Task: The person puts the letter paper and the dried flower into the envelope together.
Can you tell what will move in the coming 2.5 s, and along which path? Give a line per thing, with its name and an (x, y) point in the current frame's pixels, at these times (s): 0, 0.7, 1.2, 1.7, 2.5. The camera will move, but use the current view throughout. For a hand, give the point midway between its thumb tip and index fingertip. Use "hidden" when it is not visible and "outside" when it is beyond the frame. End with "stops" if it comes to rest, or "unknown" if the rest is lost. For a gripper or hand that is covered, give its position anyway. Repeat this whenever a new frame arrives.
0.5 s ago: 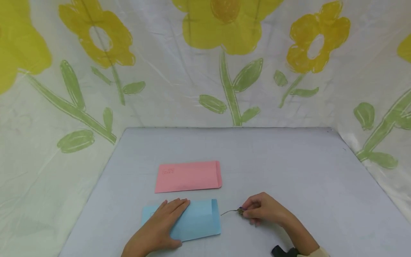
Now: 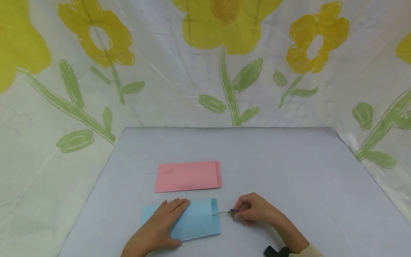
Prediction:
dried flower with thin stem: (229, 213) (218, 212) hidden hidden hidden
right hand: (233, 217) (220, 216) (211, 218) (209, 218) (229, 193)

